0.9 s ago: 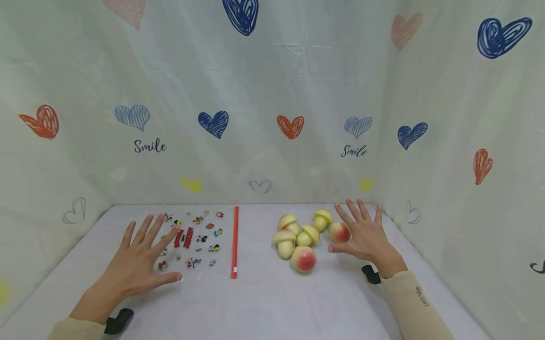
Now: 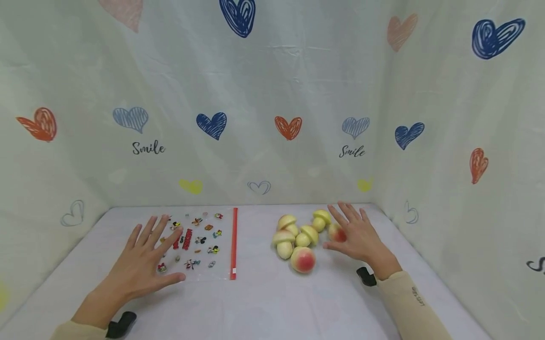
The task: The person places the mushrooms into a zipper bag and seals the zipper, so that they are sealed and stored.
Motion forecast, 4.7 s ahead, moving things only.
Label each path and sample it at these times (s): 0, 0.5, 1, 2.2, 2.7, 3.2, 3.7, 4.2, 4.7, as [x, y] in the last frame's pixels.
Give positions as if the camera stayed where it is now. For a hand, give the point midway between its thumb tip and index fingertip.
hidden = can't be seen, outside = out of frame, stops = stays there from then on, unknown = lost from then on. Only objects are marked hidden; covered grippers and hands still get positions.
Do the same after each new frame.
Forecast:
left hand: [177, 255] [184, 256] [191, 258] [211, 254] [214, 248] [210, 244] [209, 242] [218, 242] [220, 241]
right hand: [325, 227] [317, 230] [309, 234] [269, 237] [252, 238] [242, 238] [235, 238] stops

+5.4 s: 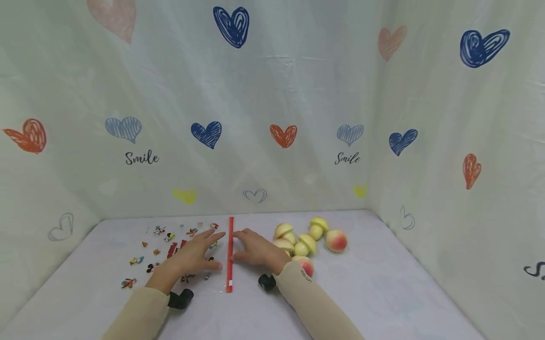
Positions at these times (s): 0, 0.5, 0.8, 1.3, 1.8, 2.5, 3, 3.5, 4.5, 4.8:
left hand: [219, 252] [218, 254] [217, 257] [216, 263] [213, 265] [211, 264] [210, 264] [207, 265] [218, 257] [214, 260]
right hand: [229, 248] [229, 248] [229, 249] [230, 255] [228, 257] [224, 256] stops

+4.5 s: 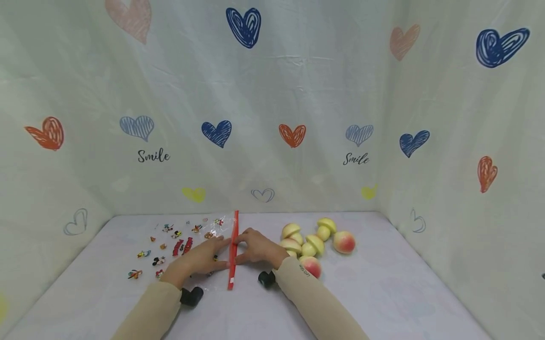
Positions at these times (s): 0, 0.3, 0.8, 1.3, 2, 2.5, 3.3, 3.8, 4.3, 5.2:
left hand: [226, 256] [222, 258] [220, 253] [222, 252] [222, 250] [219, 245] [217, 248] [215, 241] [217, 239] [218, 237]

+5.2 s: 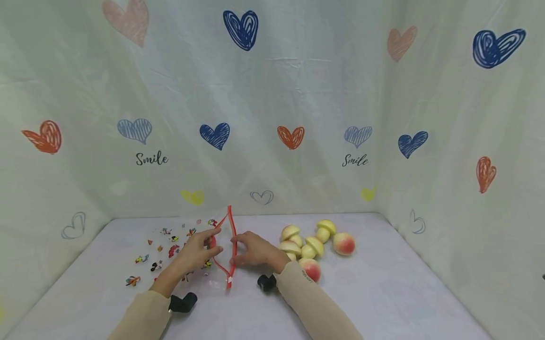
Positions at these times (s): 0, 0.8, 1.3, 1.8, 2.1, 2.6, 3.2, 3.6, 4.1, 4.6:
right hand: [227, 253] [230, 242] [236, 240] [256, 241] [267, 245] [272, 251] [275, 257] stops

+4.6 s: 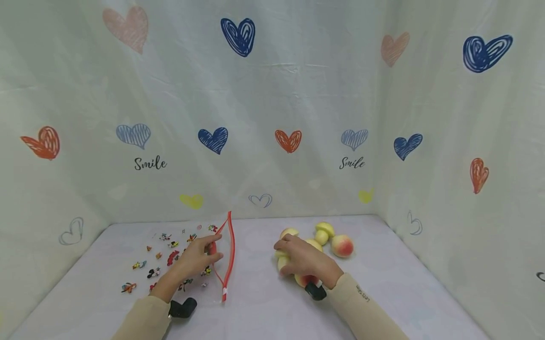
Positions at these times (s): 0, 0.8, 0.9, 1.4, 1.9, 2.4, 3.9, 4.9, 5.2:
pale yellow toy mushroom: [284, 259] [278, 254] [277, 254] [271, 256] [260, 251] [249, 246] [239, 243] [232, 244] [233, 242]
right hand: [276, 263] [269, 258] [268, 258] [262, 260] [251, 254] [239, 248] [231, 243] [224, 246] [228, 247]

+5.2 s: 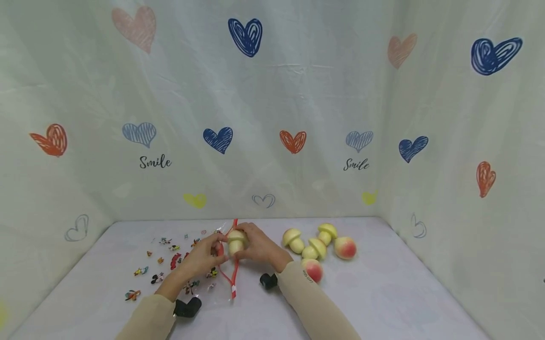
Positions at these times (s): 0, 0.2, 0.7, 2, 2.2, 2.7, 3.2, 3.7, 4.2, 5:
pale yellow toy mushroom: [237, 242] [234, 246] [234, 245] [229, 246] [228, 246] stops
right hand: [231, 246] [231, 248] [231, 247] [229, 247] [228, 248] [227, 249] [228, 248] [231, 244] [240, 238] [269, 245]

